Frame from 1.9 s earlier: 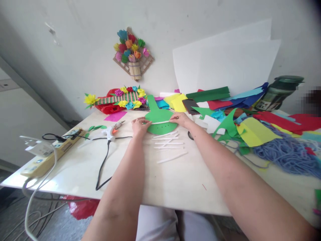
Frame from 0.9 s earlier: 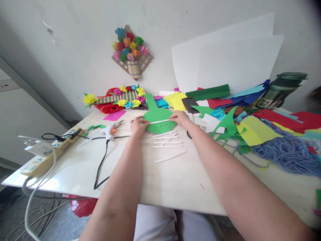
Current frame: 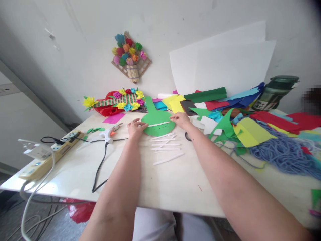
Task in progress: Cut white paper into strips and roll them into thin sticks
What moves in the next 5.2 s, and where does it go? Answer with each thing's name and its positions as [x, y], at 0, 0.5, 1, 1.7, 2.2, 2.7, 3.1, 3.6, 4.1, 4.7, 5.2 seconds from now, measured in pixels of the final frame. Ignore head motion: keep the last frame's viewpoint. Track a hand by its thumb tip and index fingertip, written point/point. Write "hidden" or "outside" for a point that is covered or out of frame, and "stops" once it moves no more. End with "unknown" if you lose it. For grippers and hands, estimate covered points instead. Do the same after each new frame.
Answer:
left hand: [147, 124]/[145, 125] [148, 125]/[146, 125] [149, 124]/[146, 125] [149, 122]/[149, 123] [157, 129]/[156, 129] [162, 137]/[161, 135] [163, 138]/[163, 138] [162, 139]/[162, 139] [158, 133]/[158, 133] [153, 130]/[152, 129] [162, 135]/[160, 132]
right hand: [171, 120]/[169, 119] [170, 122]/[169, 121] [170, 121]/[168, 121] [168, 120]/[168, 121] [170, 130]/[170, 130] [170, 134]/[170, 133] [172, 135]/[170, 135] [173, 134]/[171, 134] [174, 129]/[172, 130] [173, 139]/[171, 137] [173, 138]/[172, 137]

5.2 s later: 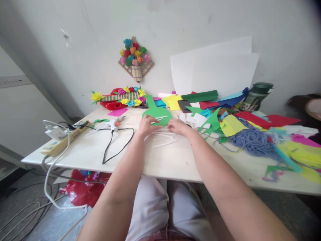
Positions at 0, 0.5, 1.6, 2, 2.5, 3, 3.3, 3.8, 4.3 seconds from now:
bunch of rolled white paper sticks: [163, 133] [162, 131] [161, 118] [160, 118] [148, 106] [160, 119] [160, 121] [156, 117] [158, 118]
rolled white paper stick: [165, 144] [165, 144] [165, 144] [162, 143] [169, 123] [167, 119] [165, 118] hidden hidden
left hand: [160, 126]/[159, 124] [163, 134]/[161, 131] [158, 121]/[159, 118] [155, 121]/[157, 120] [151, 113]/[152, 109] [169, 119]/[166, 118] [169, 119]/[167, 118] [163, 113]/[162, 116] [162, 111]/[167, 113]
right hand: [169, 130]/[168, 129] [168, 130]/[168, 128] [168, 132]/[170, 130] [171, 143]/[171, 142] [171, 128]/[170, 127] [168, 127]/[166, 127] [166, 126]/[165, 127] [160, 123]/[159, 123] [157, 124]/[159, 124]

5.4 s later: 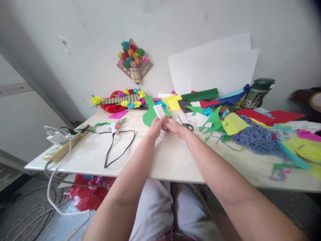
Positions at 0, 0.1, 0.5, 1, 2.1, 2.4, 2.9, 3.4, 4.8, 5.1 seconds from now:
bunch of rolled white paper sticks: [160, 114] [160, 114] [141, 113] [132, 122] hidden hidden [133, 130] stops
wide white paper strip: hidden hidden hidden hidden [183, 118] [183, 118] [183, 118] [183, 118] [164, 117] [166, 117]
left hand: [168, 114]/[172, 117] [167, 114]/[172, 117] [147, 114]/[148, 116] [136, 128]/[134, 126] [132, 129]/[130, 127] [138, 129]/[133, 128] [146, 120]/[143, 120] [172, 123]/[172, 125] [166, 118]/[167, 119] [167, 117]/[168, 119]
right hand: [160, 123]/[160, 123] [160, 123]/[160, 122] [162, 123]/[161, 120] [163, 124]/[162, 121] [164, 125]/[162, 125] [164, 125]/[163, 126] [169, 138]/[167, 139] [189, 117]/[188, 117] [186, 120]/[184, 117] [187, 127]/[186, 122]

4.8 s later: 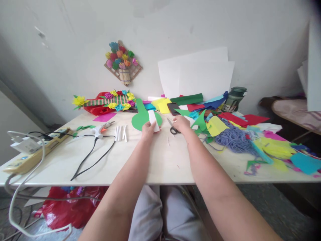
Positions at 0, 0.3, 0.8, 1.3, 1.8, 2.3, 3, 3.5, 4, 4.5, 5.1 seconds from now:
green guitar-shaped paper cutout: [144, 118] [144, 118] [144, 118] [144, 118] [144, 118] [144, 118] [144, 118] [144, 118] [144, 118] [145, 116] [151, 109]
wide white paper strip: [153, 120] [155, 121] [154, 120] [142, 118] [153, 119] [152, 117] [150, 118] [154, 119] [161, 120] [159, 122] [166, 115]
black-handled scissors: [173, 129] [172, 128] [171, 121] [161, 123] [178, 114] [167, 118] [170, 123] [170, 130] stops
left hand: [156, 121]/[156, 122] [156, 120]/[157, 122] [155, 119]/[156, 121] [139, 118]/[144, 120] [152, 118]/[152, 123] [152, 119]/[151, 121] [149, 119]/[148, 121] [153, 120]/[152, 122] [145, 120]/[142, 120] [140, 122]/[133, 121] [149, 119]/[146, 117]
right hand: [175, 123]/[173, 121] [175, 130]/[175, 125] [174, 125]/[174, 120] [159, 123]/[159, 121] [175, 117]/[178, 114] [164, 117]/[165, 116] [169, 126]/[173, 124] [160, 119]/[160, 123] [159, 120]/[159, 121] [157, 123]/[156, 124] [165, 114]/[164, 115]

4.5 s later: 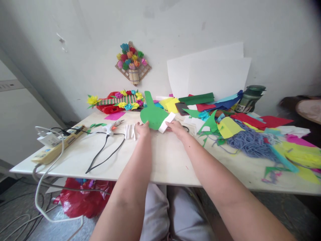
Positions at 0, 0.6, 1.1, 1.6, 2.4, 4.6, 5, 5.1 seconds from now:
green guitar-shaped paper cutout: [154, 115] [161, 108] [161, 112] [160, 109] [163, 114] [174, 110] stops
wide white paper strip: [167, 122] [174, 114] [177, 113] [174, 114] [181, 110] [155, 121] stops
left hand: [148, 121]/[141, 120] [157, 118]/[154, 116] [153, 116]/[150, 116] [156, 118]/[150, 114] [142, 114]/[144, 116] [148, 114]/[157, 116] stops
right hand: [165, 122]/[164, 124] [173, 113]/[172, 114] [176, 113]/[175, 115] [170, 114]/[170, 117] [180, 110]/[180, 113] [156, 126]/[155, 120] [157, 121]/[154, 120] [158, 120]/[154, 120]

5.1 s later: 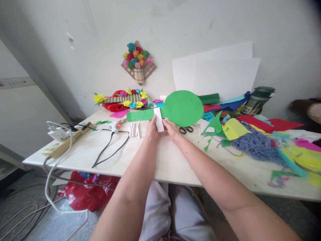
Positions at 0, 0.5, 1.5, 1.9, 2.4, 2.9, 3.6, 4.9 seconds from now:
green guitar-shaped paper cutout: [180, 109] [182, 109] [182, 112] [181, 111] [181, 112] [177, 109] [170, 108] [174, 111]
wide white paper strip: [159, 120] [161, 120] [161, 121] [161, 120] [161, 121] [164, 117] [173, 115] [167, 117]
left hand: [154, 113]/[160, 116] [157, 113]/[161, 117] [159, 114]/[163, 116] [158, 115]/[163, 116] [157, 115]/[163, 115] [154, 114]/[157, 113] [154, 112]/[154, 111] [168, 114]/[166, 118]
right hand: [163, 119]/[159, 119] [163, 121]/[161, 119] [163, 121]/[162, 119] [162, 121]/[161, 119] [162, 121]/[161, 119] [166, 118]/[164, 116] [176, 115]/[174, 113] [173, 116]/[171, 118]

